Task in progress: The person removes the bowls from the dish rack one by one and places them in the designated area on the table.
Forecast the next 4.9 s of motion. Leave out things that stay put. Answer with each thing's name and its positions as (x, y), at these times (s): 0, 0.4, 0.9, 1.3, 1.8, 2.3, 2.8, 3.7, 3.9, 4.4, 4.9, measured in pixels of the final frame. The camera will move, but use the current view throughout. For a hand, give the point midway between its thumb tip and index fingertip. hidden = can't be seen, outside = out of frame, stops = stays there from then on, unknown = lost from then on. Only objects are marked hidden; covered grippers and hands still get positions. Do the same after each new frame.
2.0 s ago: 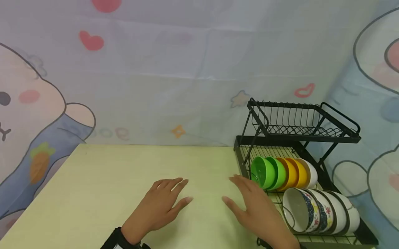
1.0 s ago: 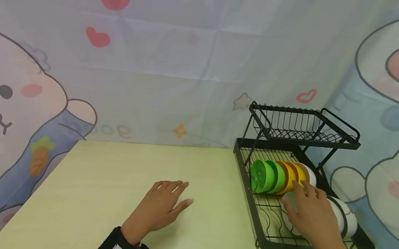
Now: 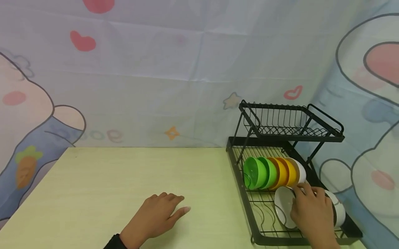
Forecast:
white ceramic bowl with blue floral band: (289, 207) (289, 208) (287, 208) (285, 207) (283, 208) (283, 207) (285, 208) (282, 202) (280, 198) (269, 195) (250, 193)
right hand: (290, 190) (285, 188) (284, 189) (281, 190) (278, 193) (279, 191) (280, 189) (282, 189) (283, 186) (275, 183) (260, 177)

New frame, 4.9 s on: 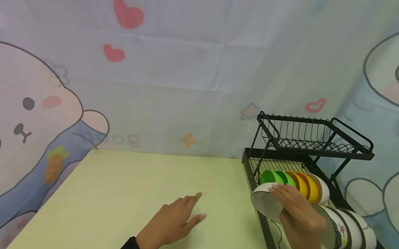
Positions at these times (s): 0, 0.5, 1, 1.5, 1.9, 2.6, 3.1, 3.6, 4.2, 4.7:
white ceramic bowl with blue floral band: (269, 202) (256, 201) (241, 199) (226, 202) (221, 205) (214, 211) (210, 214) (204, 214) (193, 209) (179, 199)
left hand: (208, 198) (207, 194) (207, 193) (208, 193) (209, 193) (207, 195) (203, 195) (198, 195) (185, 197) (172, 191)
right hand: (279, 189) (266, 189) (254, 183) (238, 185) (232, 187) (224, 189) (220, 189) (216, 190) (213, 195) (212, 197)

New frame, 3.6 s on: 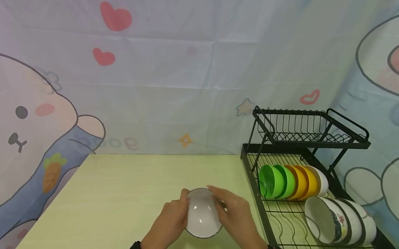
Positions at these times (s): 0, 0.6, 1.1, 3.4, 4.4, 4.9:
white ceramic bowl with blue floral band: (204, 213) (193, 209) (179, 199) (120, 186) stops
left hand: (197, 194) (184, 196) (171, 191) (118, 189) stops
right hand: (215, 188) (212, 193) (211, 196) (212, 206) stops

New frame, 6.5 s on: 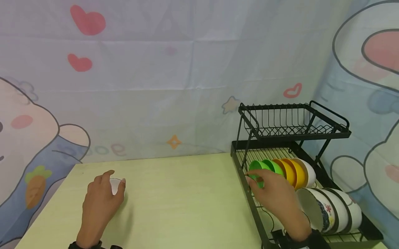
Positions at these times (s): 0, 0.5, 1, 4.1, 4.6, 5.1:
left hand: (130, 173) (138, 173) (151, 176) (171, 187) stops
right hand: (249, 172) (292, 175) (301, 178) unknown

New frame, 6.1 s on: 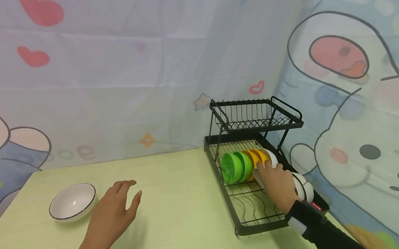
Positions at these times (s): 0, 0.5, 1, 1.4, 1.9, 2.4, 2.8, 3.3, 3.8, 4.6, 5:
white ceramic bowl with blue floral band: (266, 179) (257, 176) (244, 176) (237, 174) (229, 175) (221, 174) (213, 173) (200, 175) (191, 178) (183, 181) (179, 183)
left hand: (148, 184) (148, 183) (148, 182) (149, 183) (150, 184) (150, 185) (151, 186) (151, 186) (152, 186) (158, 186) (160, 186)
right hand: (263, 168) (256, 163) (246, 161) (243, 158) (236, 157) (229, 156) (222, 155) (211, 155) (204, 158) (198, 159) (195, 162)

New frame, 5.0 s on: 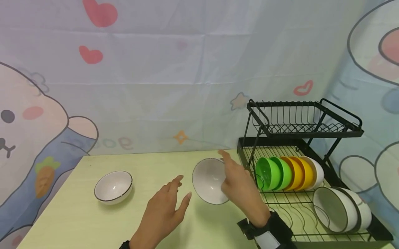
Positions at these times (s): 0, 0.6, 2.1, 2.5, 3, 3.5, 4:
white ceramic bowl with blue floral band: (211, 181) (207, 184) (197, 194) (196, 194) (193, 194) (187, 190) (176, 181)
left hand: (193, 182) (193, 180) (190, 178) (190, 178) (186, 177) (180, 173) (167, 168)
right hand: (228, 162) (224, 165) (213, 172) (211, 173) (209, 172) (202, 171) (202, 170)

